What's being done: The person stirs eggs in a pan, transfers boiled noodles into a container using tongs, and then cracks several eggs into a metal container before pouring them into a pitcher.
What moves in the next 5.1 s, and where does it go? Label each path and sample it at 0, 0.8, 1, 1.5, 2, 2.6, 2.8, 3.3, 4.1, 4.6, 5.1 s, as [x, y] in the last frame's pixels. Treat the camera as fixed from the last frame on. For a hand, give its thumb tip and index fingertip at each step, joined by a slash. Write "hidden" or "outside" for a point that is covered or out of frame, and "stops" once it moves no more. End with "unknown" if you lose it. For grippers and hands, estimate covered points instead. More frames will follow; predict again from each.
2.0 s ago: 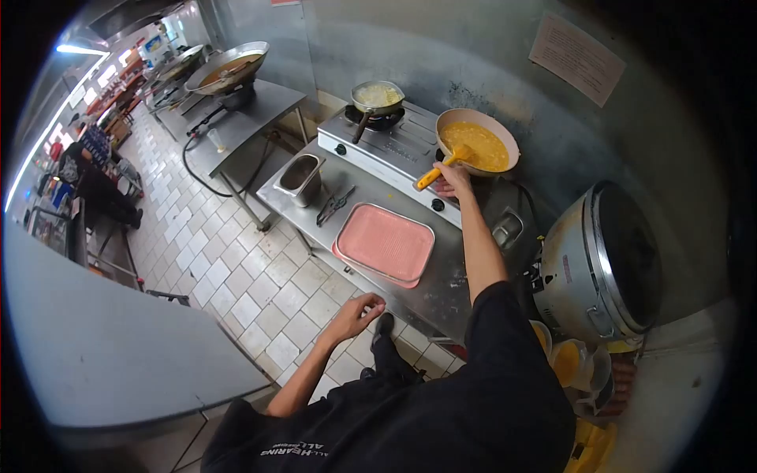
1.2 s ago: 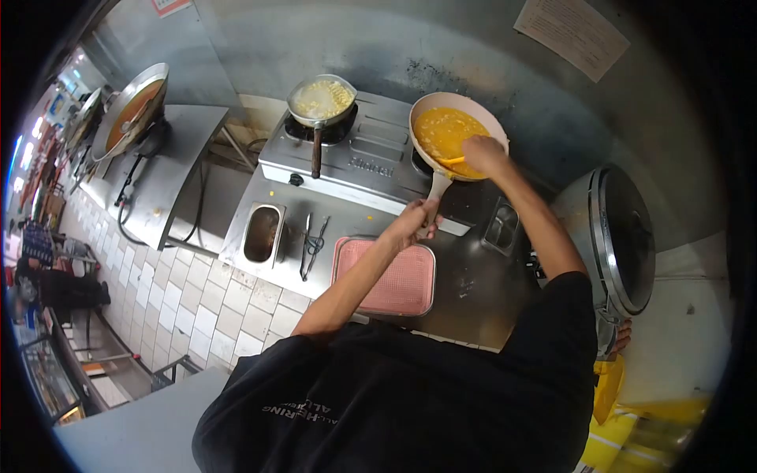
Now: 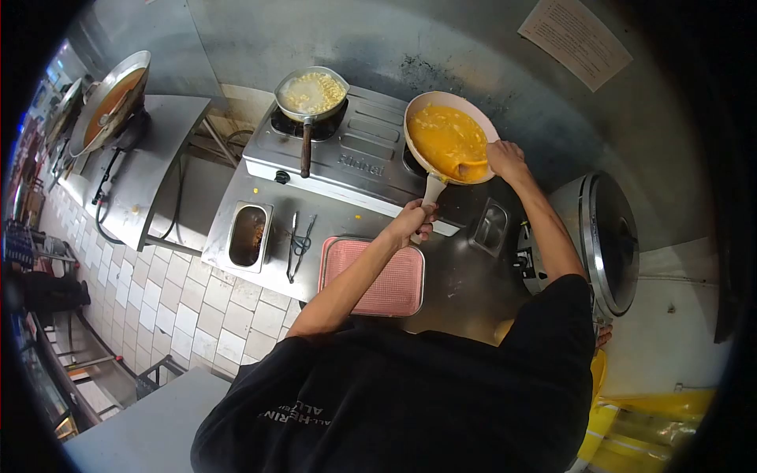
yellow spatula: [474, 164] [462, 130] [458, 154] [439, 115] [481, 140] [457, 144] [471, 131] [406, 165] [380, 160] [310, 151] [310, 151]
metal tongs: [292, 244] [292, 244] [292, 244] [292, 244] [292, 244] [292, 244] [292, 244] [292, 244] [292, 244] [301, 247] [350, 175]
left hand: [435, 206]/[438, 208] [433, 206]/[436, 207] [434, 207]/[436, 208] [436, 206]/[438, 208] [433, 204]/[436, 207] [433, 204]/[435, 207] [434, 204]/[435, 208] [346, 234]/[353, 237] [263, 230]/[271, 231] [201, 196]/[210, 200] [214, 201]/[219, 206]
right hand: [494, 159]/[493, 156] [484, 122]/[490, 120] [480, 146]/[487, 148] [451, 122]/[452, 125] [506, 145]/[509, 141] [474, 139]/[475, 140] [497, 139]/[497, 140] [435, 201]/[444, 199] [419, 185]/[437, 193] [286, 266]/[302, 270] [336, 201]/[349, 195]

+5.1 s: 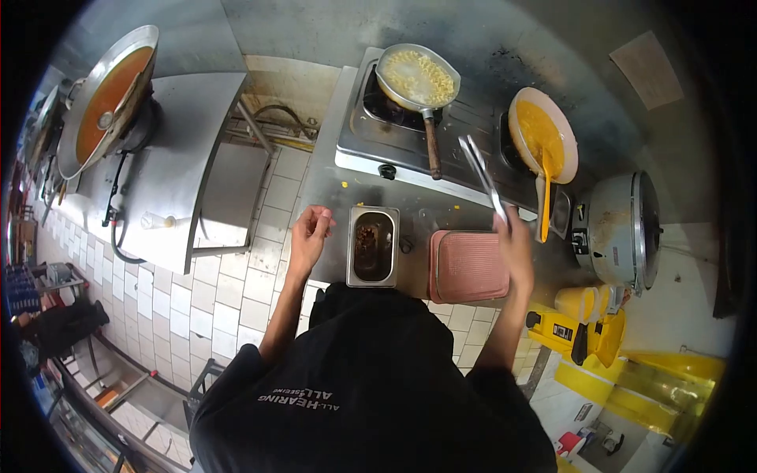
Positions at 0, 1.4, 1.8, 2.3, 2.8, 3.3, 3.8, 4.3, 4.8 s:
metal tongs: [485, 180] [462, 56] [430, 80] [434, 77] [454, 75] [453, 81] [422, 83] [449, 53] [461, 66]
left hand: [328, 212]/[330, 216] [321, 217]/[322, 219] [320, 215]/[321, 217] [316, 216]/[319, 218] [314, 211]/[317, 214] [317, 213]/[318, 216] [313, 215]/[314, 218] [307, 210]/[309, 214] [308, 212]/[310, 215]
right hand: [497, 216]/[500, 207] [483, 65]/[483, 53] [452, 93]/[443, 79] [444, 82]/[450, 79] [475, 84]/[479, 71] [460, 75]/[464, 97] [437, 86]/[441, 82] [474, 65]/[476, 57] [482, 65]/[489, 58]

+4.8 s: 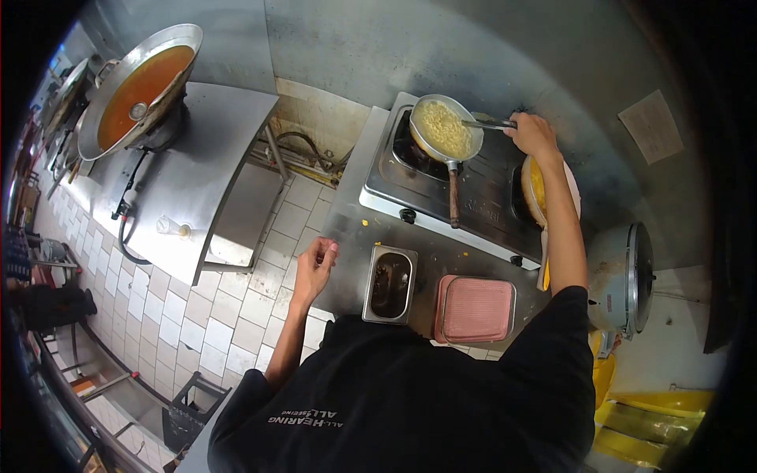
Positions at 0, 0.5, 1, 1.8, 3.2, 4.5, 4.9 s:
metal tongs: [487, 123] [450, 127] [467, 122] [491, 125] [480, 128] [476, 130] [486, 156]
left hand: [336, 246]/[336, 248] [323, 250]/[324, 253] [359, 224]/[360, 228] [412, 219]/[411, 234] [407, 229]/[403, 219] [419, 272]/[410, 276] [465, 202]/[457, 206]
right hand: [507, 126]/[514, 119] [471, 127]/[472, 141] [480, 125]/[483, 124] [511, 136]/[518, 126] [495, 132]/[500, 123] [492, 136]/[501, 132] [500, 168]/[507, 163]

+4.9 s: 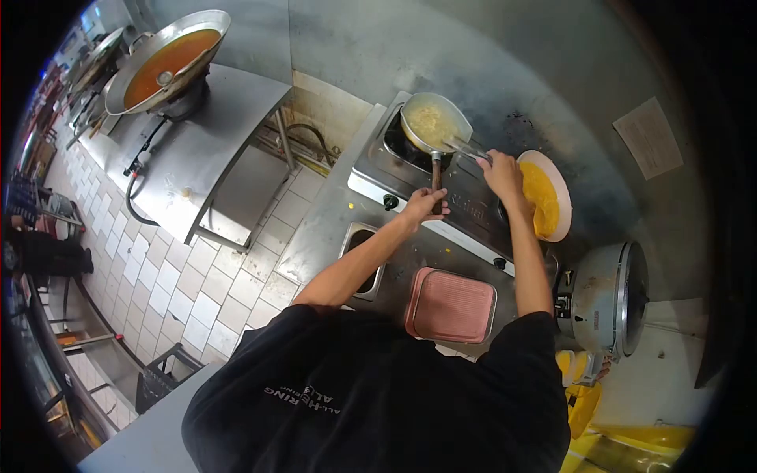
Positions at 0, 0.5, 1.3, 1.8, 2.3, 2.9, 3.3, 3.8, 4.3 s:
metal tongs: [467, 148] [498, 160] [483, 155] [395, 176] [351, 227] [364, 182] [367, 181] [369, 188] [382, 226]
saucepan with wooden handle: [434, 124] [433, 123] [422, 143] [375, 193] [338, 208] [320, 206] [316, 211] [316, 215] [306, 217]
boiled noodles: [431, 124] [437, 125] [430, 150] [375, 204] [338, 218] [323, 212] [323, 215] [322, 220] [326, 235]
left hand: [444, 191]/[438, 196] [444, 166]/[442, 178] [413, 196]/[401, 212] [361, 261]/[351, 278] [327, 277]/[315, 295] [310, 275]/[297, 294] [306, 278]/[293, 298] [304, 280]/[297, 301] [299, 282]/[292, 302]
right hand: [480, 160]/[489, 156] [508, 186]/[511, 182] [506, 169]/[506, 163] [417, 163]/[434, 177] [373, 226]/[374, 214] [400, 195]/[401, 186] [407, 199]/[412, 187] [408, 204]/[411, 192] [423, 234]/[423, 222]

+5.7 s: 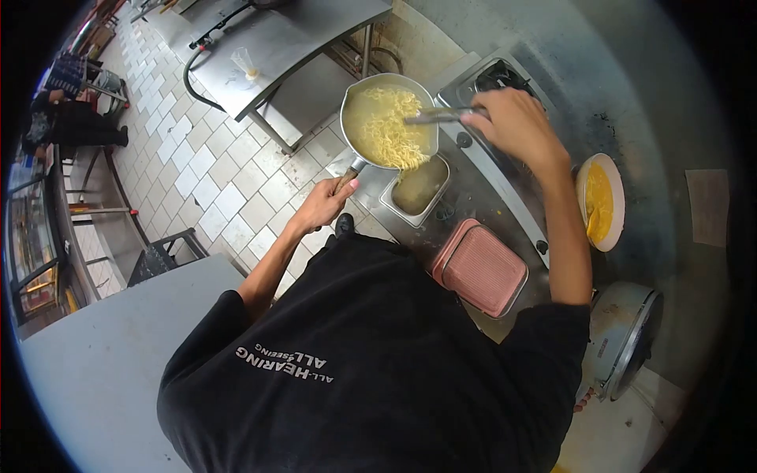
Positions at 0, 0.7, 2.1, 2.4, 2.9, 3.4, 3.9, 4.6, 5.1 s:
metal tongs: [442, 115] [412, 147] [452, 138] [452, 140] [437, 183] [435, 188] [457, 173] [424, 156] [441, 161]
boiled noodles: [395, 136] [401, 142] [405, 142] [406, 142] [404, 161] [408, 168] [406, 168] [417, 173] [410, 168]
right hand: [469, 119]/[488, 116] [435, 142]/[450, 144] [487, 158]/[495, 150] [488, 158]/[497, 150] [466, 186]/[474, 176] [462, 194]/[474, 181] [495, 174]/[512, 160] [447, 147]/[468, 150] [461, 165]/[471, 151]

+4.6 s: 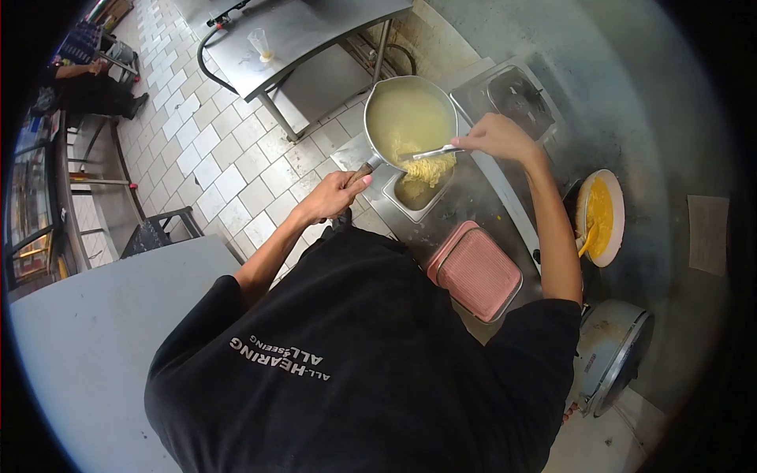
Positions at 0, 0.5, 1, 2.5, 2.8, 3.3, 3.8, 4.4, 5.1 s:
metal tongs: [433, 153] [451, 157] [453, 161] [449, 145] [447, 158] [462, 178] [450, 137] [465, 161] [454, 118]
boiled noodles: [423, 169] [418, 162] [420, 166] [418, 188] stops
right hand: [457, 145]/[477, 151] [470, 164]/[481, 151] [472, 166]/[489, 159] [467, 136]/[498, 142] [476, 157]/[492, 152] [485, 183]/[502, 173] [471, 129]/[499, 125] [492, 170]/[502, 155] [478, 119]/[505, 123]

